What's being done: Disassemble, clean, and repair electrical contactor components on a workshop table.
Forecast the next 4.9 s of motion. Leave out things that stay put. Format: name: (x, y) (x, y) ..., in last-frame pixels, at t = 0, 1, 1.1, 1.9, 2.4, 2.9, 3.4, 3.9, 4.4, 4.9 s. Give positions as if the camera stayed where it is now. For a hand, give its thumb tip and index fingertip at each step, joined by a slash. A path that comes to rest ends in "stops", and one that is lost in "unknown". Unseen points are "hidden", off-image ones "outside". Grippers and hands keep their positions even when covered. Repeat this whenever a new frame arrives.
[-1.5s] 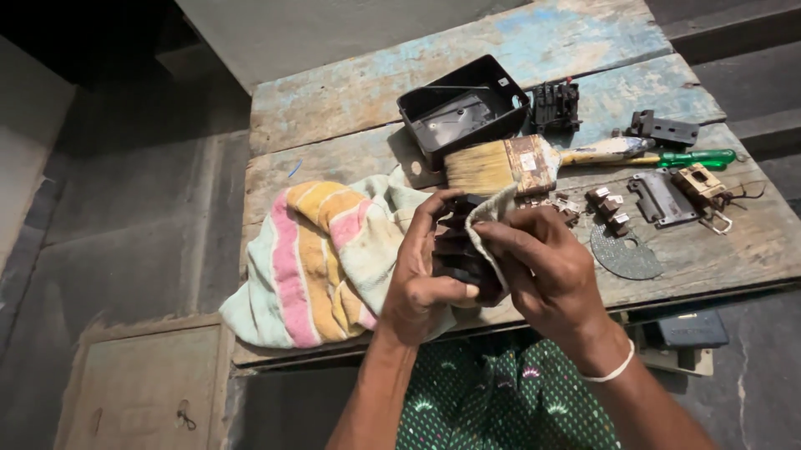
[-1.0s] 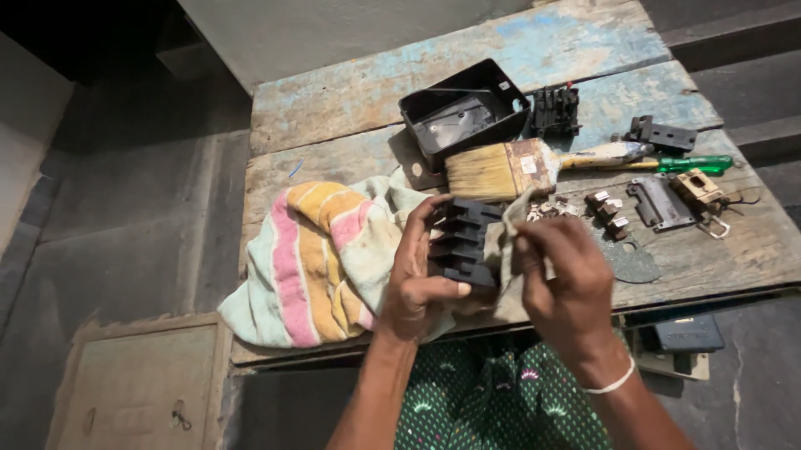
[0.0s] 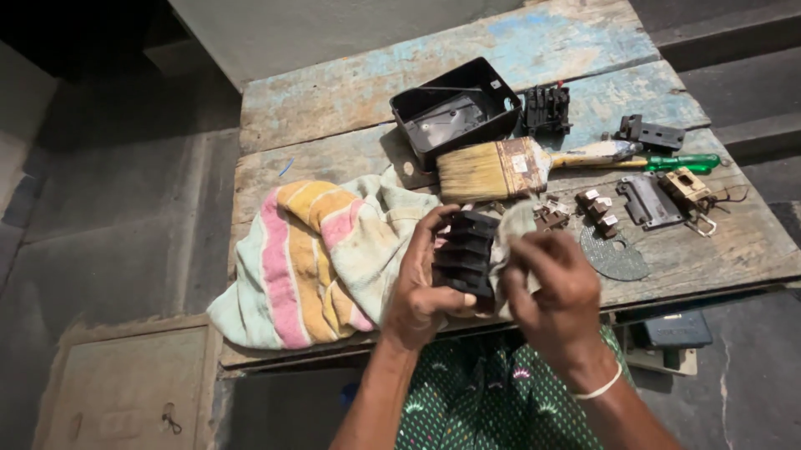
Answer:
black ribbed contactor housing: (466, 256) (466, 249) (471, 250) (474, 249) (459, 247) (446, 230) (449, 228) (444, 233) (444, 234) (438, 220)
small grey-green rag: (514, 238) (506, 249) (508, 242) (503, 250) (497, 259) (494, 230) (487, 243) (487, 235) (497, 245) (466, 235)
left hand: (459, 302)/(454, 207) (459, 301)/(460, 199) (463, 303)/(466, 203) (463, 300)/(467, 203) (452, 291)/(439, 206) (416, 239)/(440, 227) (423, 227)/(435, 216) (450, 240)/(426, 213) (437, 234)/(425, 216) (414, 220)/(438, 207)
right hand: (504, 271)/(504, 239) (512, 296)/(501, 263) (509, 288)/(495, 261) (494, 266)/(504, 246) (501, 270)/(496, 272) (466, 274)/(464, 250) (490, 265)/(504, 213) (503, 234)/(511, 212) (518, 224)/(516, 210) (461, 249)/(469, 228)

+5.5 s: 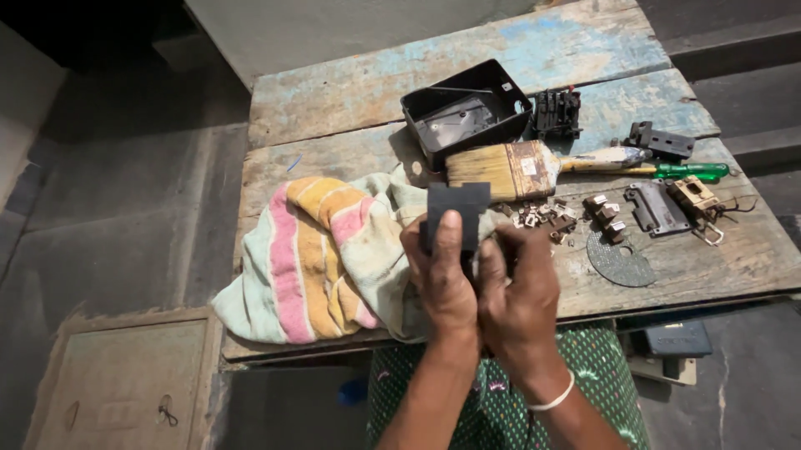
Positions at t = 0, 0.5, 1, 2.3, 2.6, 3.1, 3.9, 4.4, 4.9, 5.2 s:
small grey-green rag: (492, 231) (538, 249) (486, 226) (481, 219) (488, 236) (491, 238) (491, 236) (514, 239) (506, 248) (495, 234)
left hand: (446, 223)/(440, 215) (401, 224)/(436, 206) (425, 226)/(438, 215) (438, 211)/(431, 192) (430, 216)/(425, 199) (446, 216)/(436, 198) (433, 215)/(436, 201) (415, 200)/(436, 198) (444, 228)/(437, 215) (472, 242)/(457, 222)
right hand: (493, 238)/(504, 231) (558, 229)/(560, 221) (482, 238)/(489, 246) (486, 231)/(484, 211) (499, 232)/(502, 214) (495, 241)/(491, 224) (506, 207)/(510, 199) (535, 214)/(534, 214) (519, 228)/(521, 229) (502, 216)/(512, 217)

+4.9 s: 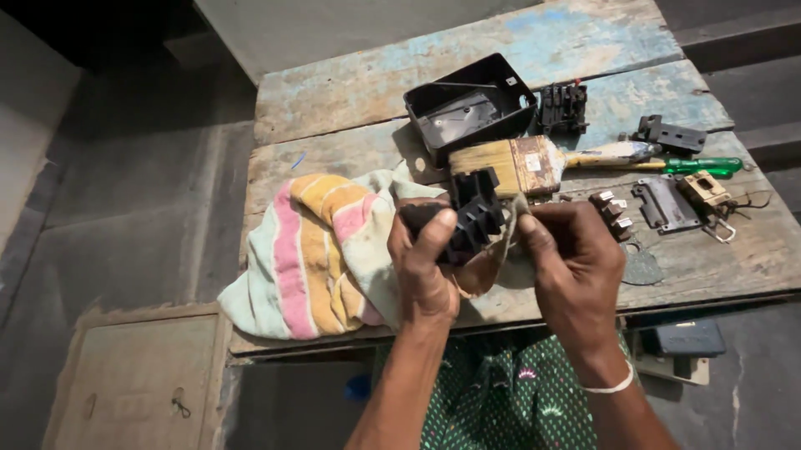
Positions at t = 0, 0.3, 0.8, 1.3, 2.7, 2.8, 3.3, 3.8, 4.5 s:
black ribbed contactor housing: (463, 217) (460, 217) (460, 220) (471, 218) (481, 225) (480, 226) (478, 228) (466, 235) (493, 235)
small grey-green rag: (504, 241) (494, 227) (487, 232) (489, 233) (516, 248) (516, 246) (517, 252) (506, 254) (521, 267)
green-handled screwdriver: (666, 165) (666, 165) (666, 165) (666, 165) (655, 161) (651, 156) (695, 133) (621, 221) (632, 190)
left hand: (443, 221)/(436, 209) (471, 235)/(455, 215) (479, 243)/(458, 209) (474, 233)/(465, 220) (493, 229)/(479, 209) (494, 229)/(480, 210) (490, 231)/(478, 213) (477, 231)/(465, 213) (514, 267)/(491, 215)
right hand: (518, 220)/(520, 222) (501, 209)/(511, 209) (496, 230)/(496, 217) (487, 243)/(483, 231) (682, 171)/(666, 134) (679, 164)/(664, 128) (729, 157)/(724, 130) (646, 236)/(639, 217) (688, 140)/(666, 161)

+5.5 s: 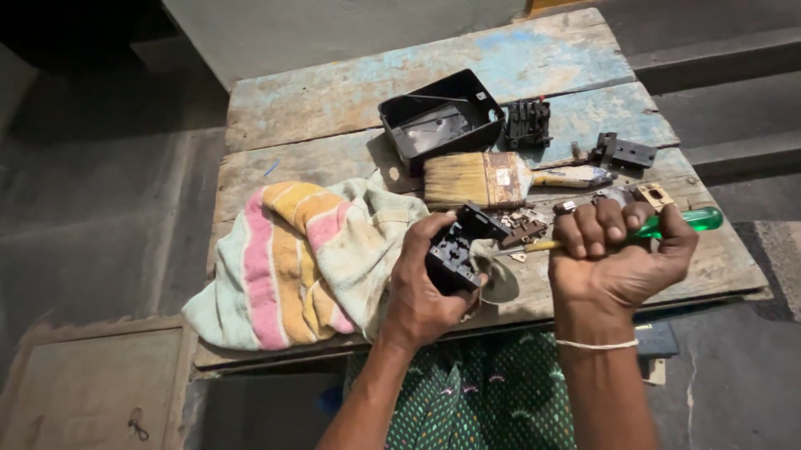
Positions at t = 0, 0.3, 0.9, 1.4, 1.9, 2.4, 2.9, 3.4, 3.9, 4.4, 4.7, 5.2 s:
black ribbed contactor housing: (462, 249) (464, 249) (474, 265) (487, 273) (482, 267) (482, 269) (470, 260) (463, 258) stops
small grey-green rag: (493, 271) (493, 269) (502, 265) (511, 268) (506, 275) (501, 280) (495, 276) (488, 272) (481, 268) stops
green-handled screwdriver: (601, 236) (603, 231) (599, 214) (602, 224) (555, 217) (565, 220) (557, 226) (587, 263) (560, 263) (552, 253) (541, 232) (597, 267)
left hand: (486, 282)/(451, 216) (482, 283)/(453, 219) (479, 293)/(470, 233) (488, 304)/(489, 243) (491, 310)/(486, 257) (465, 291)/(476, 247) (457, 288)/(472, 242) (457, 284)/(467, 235) (461, 288)/(468, 230) (437, 281)/(462, 235) stops
right hand: (677, 206)/(641, 229) (681, 205)/(637, 225) (667, 189)/(615, 216) (649, 205)/(603, 232) (552, 183)/(540, 226) (571, 184)/(557, 220) (563, 190)/(554, 223) (604, 235)/(591, 268) (566, 231)/(558, 262) (562, 217)/(553, 248) (549, 198)/(543, 230) (618, 238)/(604, 277)

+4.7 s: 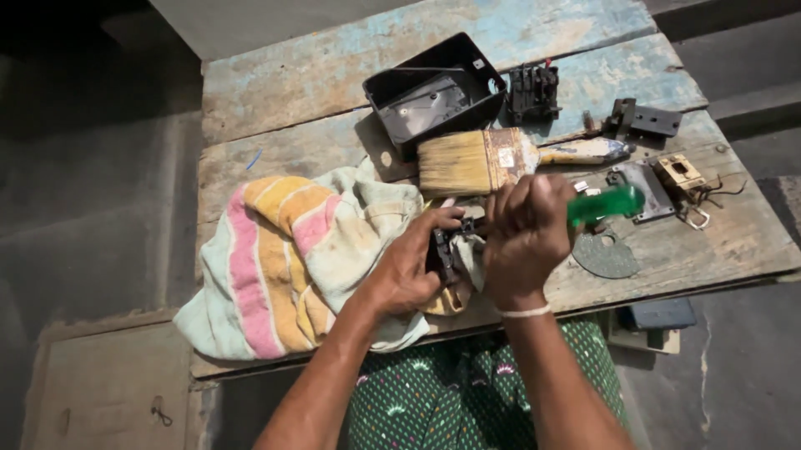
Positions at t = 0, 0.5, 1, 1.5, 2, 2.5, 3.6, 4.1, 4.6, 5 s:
black ribbed contactor housing: (451, 249) (451, 246) (440, 248) (439, 249) (435, 251) (434, 249) (431, 251) (439, 254) stops
small grey-green rag: (468, 262) (467, 260) (458, 260) (457, 264) (452, 263) (445, 266) (444, 269) (454, 265) (448, 266) (455, 265)
green-handled screwdriver: (538, 219) (603, 256) (532, 238) (514, 210) (528, 238) (503, 226) (491, 240) (529, 243) (495, 253) (520, 237)
left hand: (440, 273)/(453, 220) (435, 274)/(448, 221) (433, 278)/(446, 222) (439, 279)/(447, 227) (456, 280)/(444, 226) (431, 279)/(448, 227) (440, 285)/(441, 230) (451, 276)/(441, 229) (445, 275)/(441, 226) (434, 277)/(445, 232)
right hand: (546, 180)/(541, 215) (627, 222)/(612, 266) (535, 206)/(531, 235) (509, 175)/(518, 208) (533, 207)/(530, 240) (497, 193)/(496, 222) (471, 220)/(488, 245) (520, 217)/(530, 244) (481, 228)/(494, 258) (507, 209)/(514, 238)

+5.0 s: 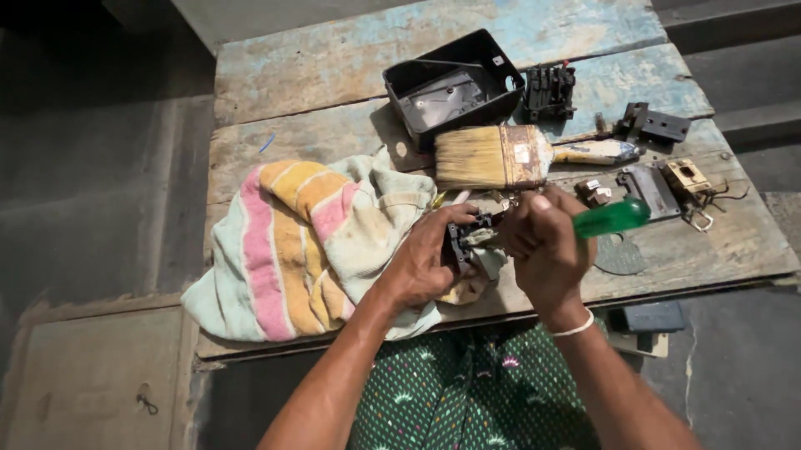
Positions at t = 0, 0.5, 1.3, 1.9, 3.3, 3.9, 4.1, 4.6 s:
green-handled screwdriver: (551, 230) (586, 227) (548, 238) (541, 226) (554, 237) (572, 261) (587, 258) (555, 238)
left hand: (454, 268)/(469, 223) (467, 267)/(467, 221) (453, 264)/(465, 219) (439, 264)/(463, 219) (472, 271)/(465, 223) (468, 273)/(468, 225) (443, 272)/(469, 219) (446, 270)/(464, 219)
right hand: (540, 203)/(544, 232) (593, 189)/(589, 230) (552, 204)/(546, 231) (538, 201)/(541, 226) (552, 215)/(556, 236) (571, 236)/(571, 262) (589, 229)/(593, 253) (547, 211)/(558, 236)

